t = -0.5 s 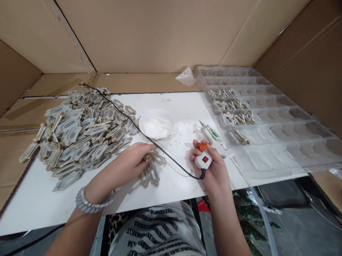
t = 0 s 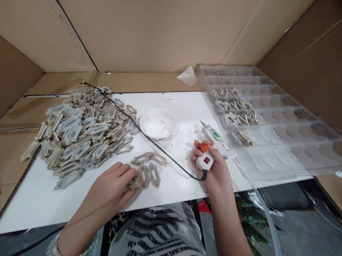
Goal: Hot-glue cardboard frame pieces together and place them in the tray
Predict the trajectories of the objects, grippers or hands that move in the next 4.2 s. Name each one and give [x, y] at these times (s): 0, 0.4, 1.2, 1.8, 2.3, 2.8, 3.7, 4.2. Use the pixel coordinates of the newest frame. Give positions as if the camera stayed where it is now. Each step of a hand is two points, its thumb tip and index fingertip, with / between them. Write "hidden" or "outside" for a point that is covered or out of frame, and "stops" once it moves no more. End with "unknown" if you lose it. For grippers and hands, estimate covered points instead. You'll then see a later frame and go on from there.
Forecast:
grey cardboard frame piece: [142, 159] [142, 159] [142, 156] [139, 158] [139, 158] [139, 158] [141, 158] [148, 150]
grey cardboard frame piece: [134, 183] [134, 184] [135, 180] [135, 180] [135, 180] [136, 185] [152, 191] [152, 191]
left hand: [138, 178]/[133, 182] [137, 187]/[137, 179] [140, 160]/[142, 153] [127, 161]/[131, 156] [122, 190]/[126, 177] [138, 194]/[131, 173] [137, 163]/[135, 157] [143, 152]/[143, 151]

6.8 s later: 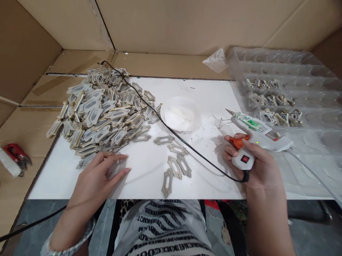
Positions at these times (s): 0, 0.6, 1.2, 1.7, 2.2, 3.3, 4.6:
left hand: [126, 166]/[126, 158] [127, 167]/[123, 167] [162, 178]/[160, 168] [167, 182]/[162, 178] [167, 181]/[161, 179] [163, 166]/[163, 159] [173, 165]/[175, 166]
right hand: [241, 141]/[238, 138] [242, 142]/[240, 138] [243, 141]/[243, 137] [244, 140]/[245, 138] [244, 140]/[247, 138] [245, 140]/[247, 138] [249, 140]/[247, 138]

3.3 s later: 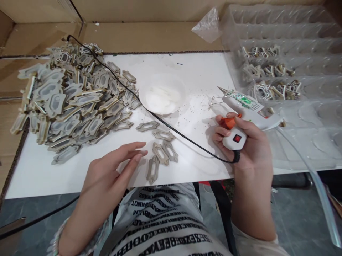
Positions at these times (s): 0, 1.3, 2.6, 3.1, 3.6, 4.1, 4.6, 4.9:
left hand: [141, 156]/[144, 148] [156, 153]/[158, 154] [129, 147]/[129, 138] [132, 145]/[133, 144] [141, 138]/[143, 134] [169, 146]/[161, 150] [167, 144]/[173, 138] [167, 146]/[171, 142]

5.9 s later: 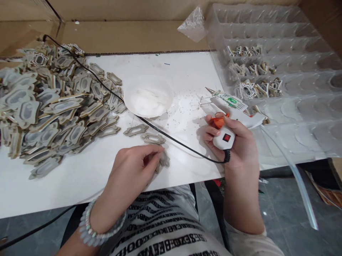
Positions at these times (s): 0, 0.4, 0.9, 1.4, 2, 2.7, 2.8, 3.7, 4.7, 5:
left hand: [158, 154]/[165, 154] [158, 155]/[165, 151] [156, 155]/[162, 149] [145, 161]/[160, 158] [142, 146]/[146, 141] [147, 136]/[141, 133] [146, 136]/[140, 133] [154, 138]/[158, 141] [143, 148]/[152, 144] [146, 146]/[159, 144]

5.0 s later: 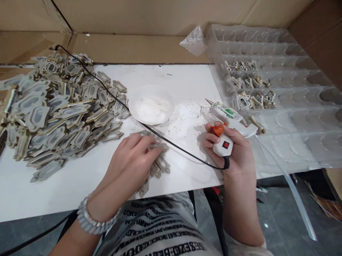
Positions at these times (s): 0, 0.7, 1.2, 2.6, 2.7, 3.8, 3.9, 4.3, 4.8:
white hot glue gun: [231, 123] [229, 124] [229, 124] [230, 123] [230, 123] [239, 105] [235, 92] [201, 77] [183, 85]
grey cardboard frame piece: [141, 134] [141, 134] [141, 134] [140, 136] [140, 136] [151, 134] [154, 124] [149, 116] [146, 121]
left hand: [148, 152]/[161, 150] [100, 162]/[107, 157] [108, 156]/[107, 157] [131, 135]/[134, 138] [132, 136]/[135, 138] [136, 140]/[139, 127] [143, 132]/[149, 116] [146, 121]/[142, 109] [141, 120]/[123, 140]
right hand: [222, 128]/[221, 125] [221, 128]/[222, 125] [221, 129]/[220, 126] [222, 129]/[220, 126] [222, 129]/[220, 126] [200, 120]/[207, 116] [188, 114]/[194, 109] [154, 110]/[168, 99] [148, 114]/[152, 105]

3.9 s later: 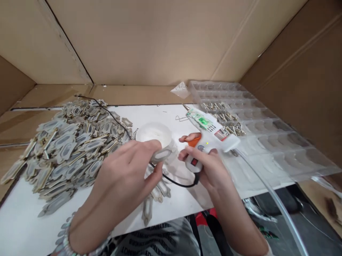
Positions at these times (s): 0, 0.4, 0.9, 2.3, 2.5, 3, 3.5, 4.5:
white hot glue gun: [208, 134] [189, 126] [179, 129] [172, 159] [172, 159] [173, 158] [171, 157] [182, 140]
grey cardboard frame piece: [162, 154] [158, 147] [155, 151] [129, 134] [130, 134] [130, 134] [130, 134] [151, 148]
left hand: [155, 159]/[160, 150] [157, 152]/[154, 144] [153, 151]/[139, 166] [125, 135]/[116, 152] [126, 136]/[116, 153] [126, 135]/[118, 151] [126, 136]/[118, 151] [147, 147]/[136, 163]
right hand: [183, 146]/[187, 142] [163, 145]/[170, 136] [157, 147]/[159, 139] [163, 158]/[164, 166] [162, 158]/[164, 166] [162, 159]/[166, 166] [157, 161]/[160, 165] [162, 149]/[162, 150]

